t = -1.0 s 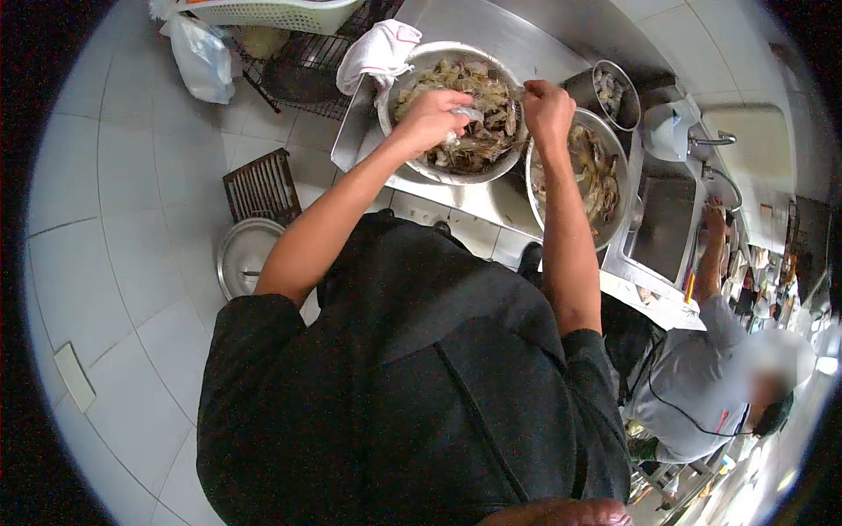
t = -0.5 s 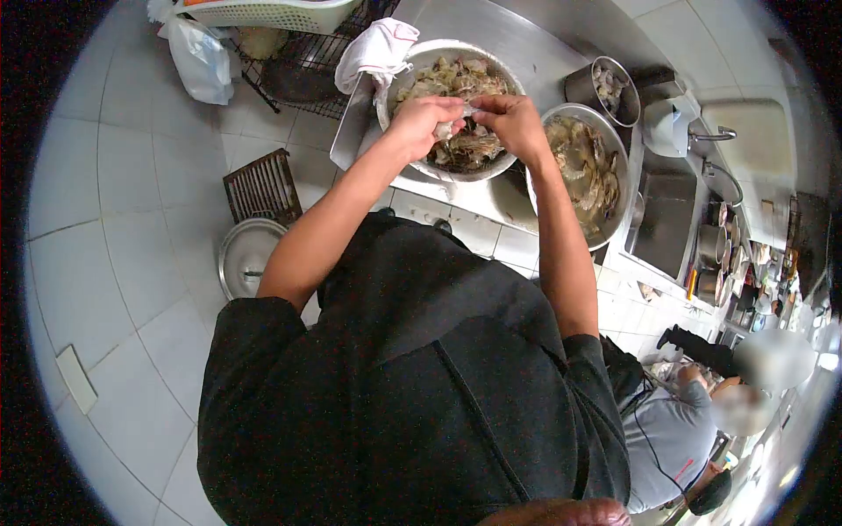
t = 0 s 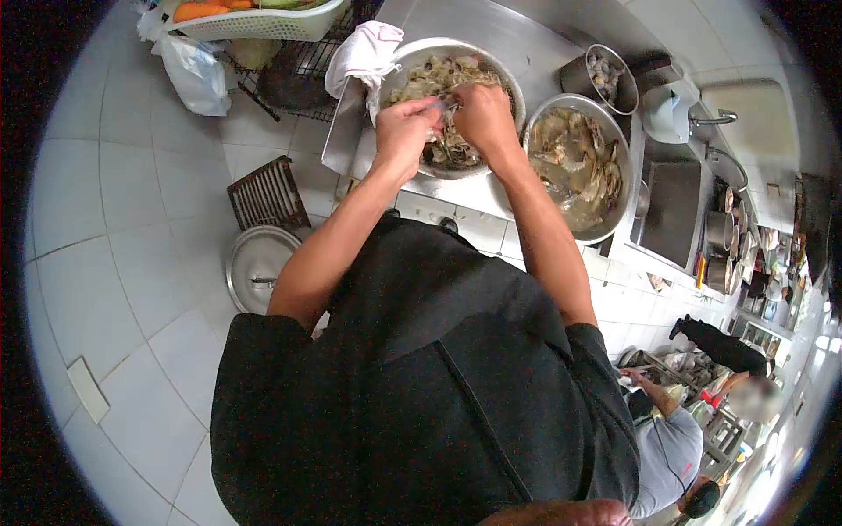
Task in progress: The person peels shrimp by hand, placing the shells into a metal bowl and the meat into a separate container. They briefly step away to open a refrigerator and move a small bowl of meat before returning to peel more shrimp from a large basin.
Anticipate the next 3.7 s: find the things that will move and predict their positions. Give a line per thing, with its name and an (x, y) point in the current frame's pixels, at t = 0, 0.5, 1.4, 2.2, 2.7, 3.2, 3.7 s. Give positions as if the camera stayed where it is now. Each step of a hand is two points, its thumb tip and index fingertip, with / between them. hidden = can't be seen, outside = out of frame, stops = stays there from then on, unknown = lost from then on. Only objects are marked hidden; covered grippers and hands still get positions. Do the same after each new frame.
pale partly peeled shrimp: (441, 104) (460, 117) hidden hidden hidden hidden hidden
gray shell-on shrimp: hidden hidden hidden (559, 163) (582, 144) (589, 137) (532, 88)
left hand: (438, 109)/(439, 102) (464, 120)/(461, 104) (558, 187)/(553, 179) (566, 179)/(555, 166) (578, 151)/(569, 135) (583, 137)/(586, 126) (521, 83)/(519, 70)
right hand: (459, 110)/(461, 103) (494, 94)/(495, 77) (577, 167)/(573, 151) (557, 174)/(553, 160) (588, 157)/(596, 143) (588, 147)/(597, 134) (519, 112)/(533, 90)

